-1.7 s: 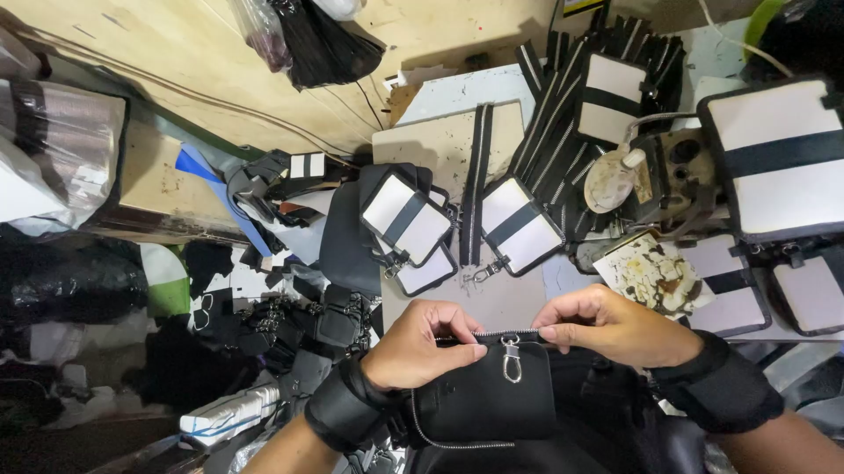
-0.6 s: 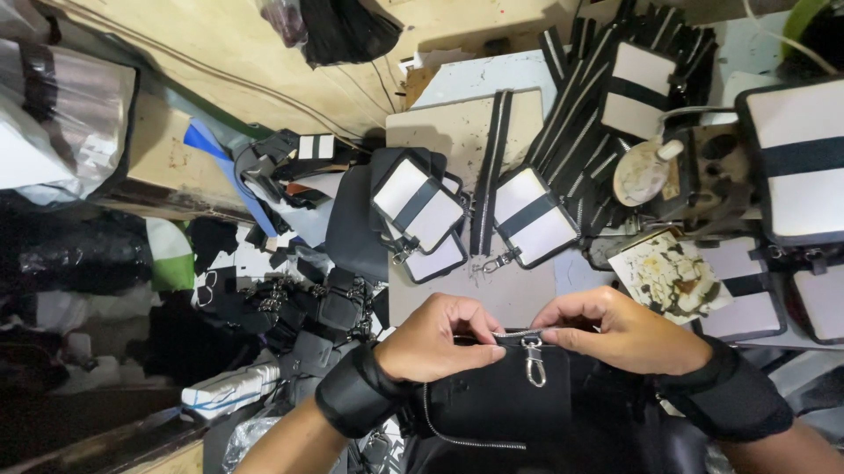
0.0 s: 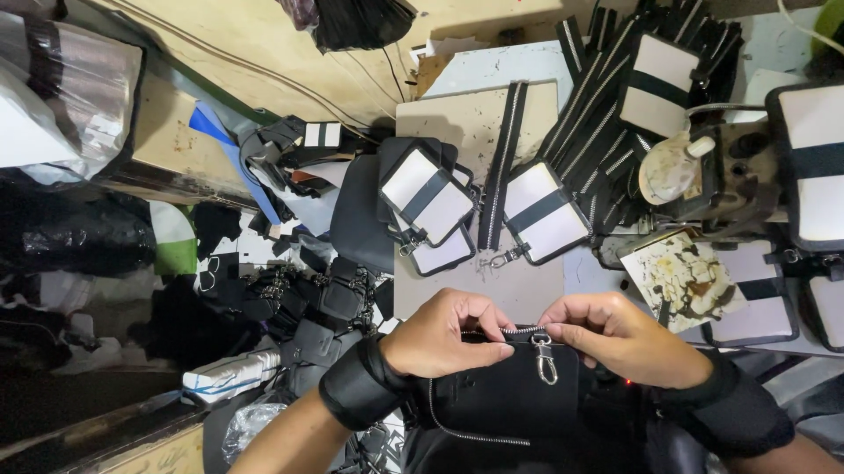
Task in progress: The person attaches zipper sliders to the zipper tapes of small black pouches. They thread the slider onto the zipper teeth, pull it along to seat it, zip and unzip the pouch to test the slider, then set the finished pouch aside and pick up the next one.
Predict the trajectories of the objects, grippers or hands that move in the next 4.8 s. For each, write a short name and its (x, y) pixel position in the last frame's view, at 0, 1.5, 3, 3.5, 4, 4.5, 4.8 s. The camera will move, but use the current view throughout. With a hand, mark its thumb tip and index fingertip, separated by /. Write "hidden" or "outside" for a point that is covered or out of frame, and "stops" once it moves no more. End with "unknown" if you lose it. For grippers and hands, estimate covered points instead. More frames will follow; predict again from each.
black pouch panel with zipper and metal clasp: (508, 390) (504, 386) (500, 384) (501, 373) (525, 314) (534, 307) (533, 310)
left hand: (510, 352)/(500, 345) (505, 346)/(489, 344) (504, 343)/(486, 342) (506, 336)/(486, 338) (535, 276)/(521, 273) (542, 271)/(525, 267) (542, 276)/(525, 271)
right hand: (548, 330)/(538, 343) (561, 326)/(552, 344) (564, 325)/(561, 345) (566, 318)/(559, 337) (603, 265)/(599, 291) (612, 261)/(625, 293) (613, 263)/(626, 292)

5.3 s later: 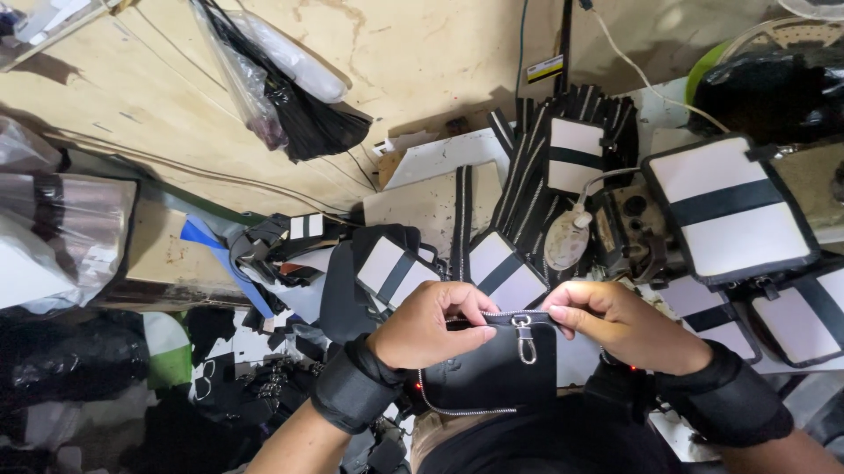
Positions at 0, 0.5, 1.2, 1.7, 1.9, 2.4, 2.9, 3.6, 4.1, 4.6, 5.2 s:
black pouch panel with zipper and metal clasp: (491, 366) (492, 368) (492, 373) (493, 374) (493, 375) (493, 375) (494, 376) (495, 381) stops
right hand: (550, 311)/(571, 337) (549, 312)/(570, 338) (551, 316)/(564, 344) (552, 316)/(579, 344) (552, 316)/(579, 344) (552, 319)/(565, 345) (548, 337)/(551, 344) (548, 324)/(545, 340) (544, 325)/(541, 342) (541, 339)/(542, 344) (539, 343)/(547, 346)

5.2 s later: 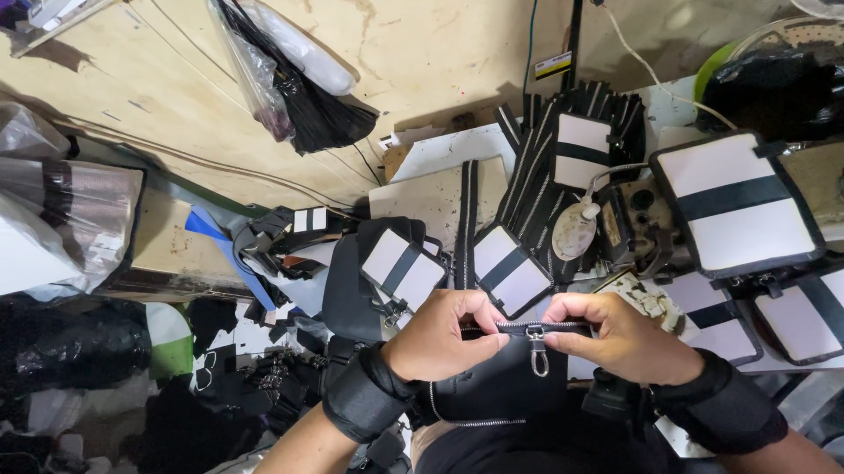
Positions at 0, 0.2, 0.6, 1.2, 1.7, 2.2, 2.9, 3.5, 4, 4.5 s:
black pouch panel with zipper and metal clasp: (501, 378) (503, 378) (504, 386) (522, 374) (522, 367) (521, 366) (522, 364) (521, 374) stops
left hand: (499, 339)/(495, 334) (499, 338)/(495, 333) (502, 344)/(497, 337) (517, 337)/(516, 331) (505, 335)/(507, 318) (513, 333)/(506, 323) (501, 342)/(493, 341) (498, 349)/(493, 343) (513, 366)/(501, 325) (498, 345)/(491, 339)
right hand: (544, 339)/(553, 342) (541, 338)/(543, 344) (539, 341)/(542, 346) (531, 332)/(524, 324) (537, 328)/(560, 349) (534, 333)/(557, 353) (535, 331)/(556, 349) (527, 337)/(556, 354) (523, 345)/(547, 357) (520, 350)/(543, 361)

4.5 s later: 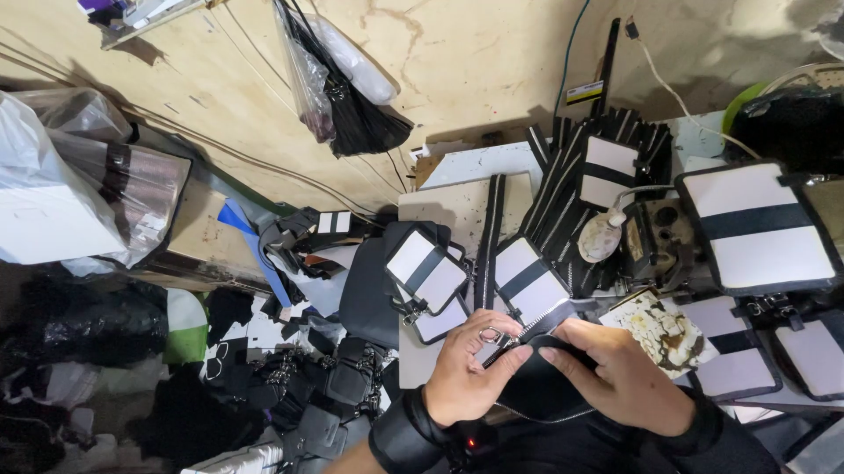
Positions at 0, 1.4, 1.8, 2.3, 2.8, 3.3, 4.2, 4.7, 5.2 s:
black pouch panel with zipper and metal clasp: (541, 379) (542, 407) (538, 404) (539, 358) (545, 356) (545, 352) (545, 362) stops
left hand: (526, 346)/(520, 341) (547, 374)/(542, 364) (548, 370)/(544, 360) (527, 338)/(522, 332) (526, 339)/(523, 333) (527, 341)/(528, 334) (530, 353)/(541, 343) (527, 358)/(540, 348) (532, 359)/(538, 350)
right hand: (546, 354)/(567, 368) (570, 348)/(555, 333) (572, 356)/(571, 352) (569, 334)/(560, 312) (570, 342)/(560, 320) (566, 345)/(557, 328) (558, 369)/(560, 353) stops

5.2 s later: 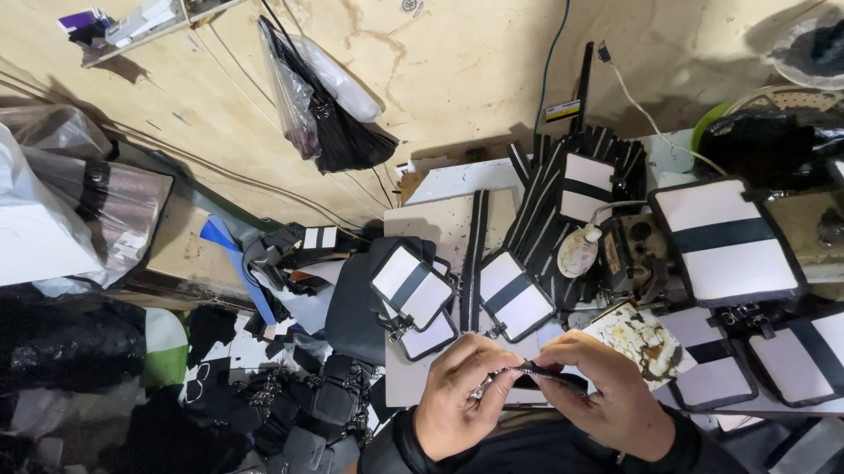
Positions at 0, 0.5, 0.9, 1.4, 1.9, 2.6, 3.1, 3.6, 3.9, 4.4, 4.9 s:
black pouch panel with zipper and metal clasp: (526, 378) (526, 380) (525, 381) (524, 385) (520, 375) (509, 382) (506, 380) (502, 387) (510, 394) (497, 400) (508, 400)
left hand: (512, 370)/(518, 361) (513, 372)/(515, 365) (513, 377)/(514, 368) (510, 383)/(512, 376) (510, 375)/(509, 366) (513, 332)/(517, 328) (500, 320)/(503, 323) (490, 327)/(495, 332) (465, 315)/(473, 303) (492, 327)/(499, 330) (511, 321)/(509, 332)
right hand: (540, 380)/(534, 363) (539, 381)/(535, 368) (537, 385)/(535, 369) (537, 393)/(528, 377) (529, 374)/(529, 361) (519, 354)/(525, 346) (541, 349)/(528, 355) (532, 358)/(517, 356) (538, 359)/(531, 359) (527, 364)/(522, 365) (545, 334)/(535, 328)

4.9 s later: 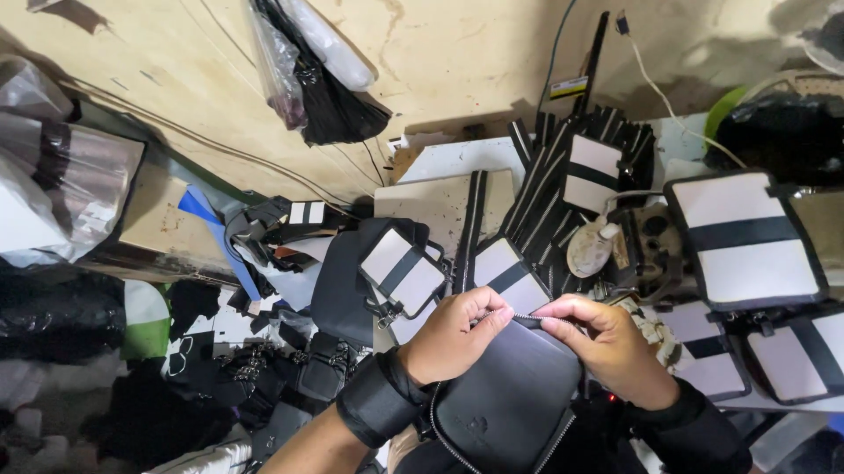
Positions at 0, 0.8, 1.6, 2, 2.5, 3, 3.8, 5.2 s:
left hand: (511, 311)/(508, 322) (505, 315)/(504, 324) (497, 311)/(496, 316) (500, 314)/(501, 321) (502, 313)/(499, 323) (501, 313)/(502, 321) (502, 313)/(503, 320) (490, 307)/(489, 314)
right hand: (545, 325)/(535, 318) (536, 334)/(523, 334) (536, 328)/(528, 327) (532, 327)/(525, 333) (537, 333)/(527, 330) (535, 338)/(511, 331) (534, 342)/(511, 341) (545, 344)/(520, 340)

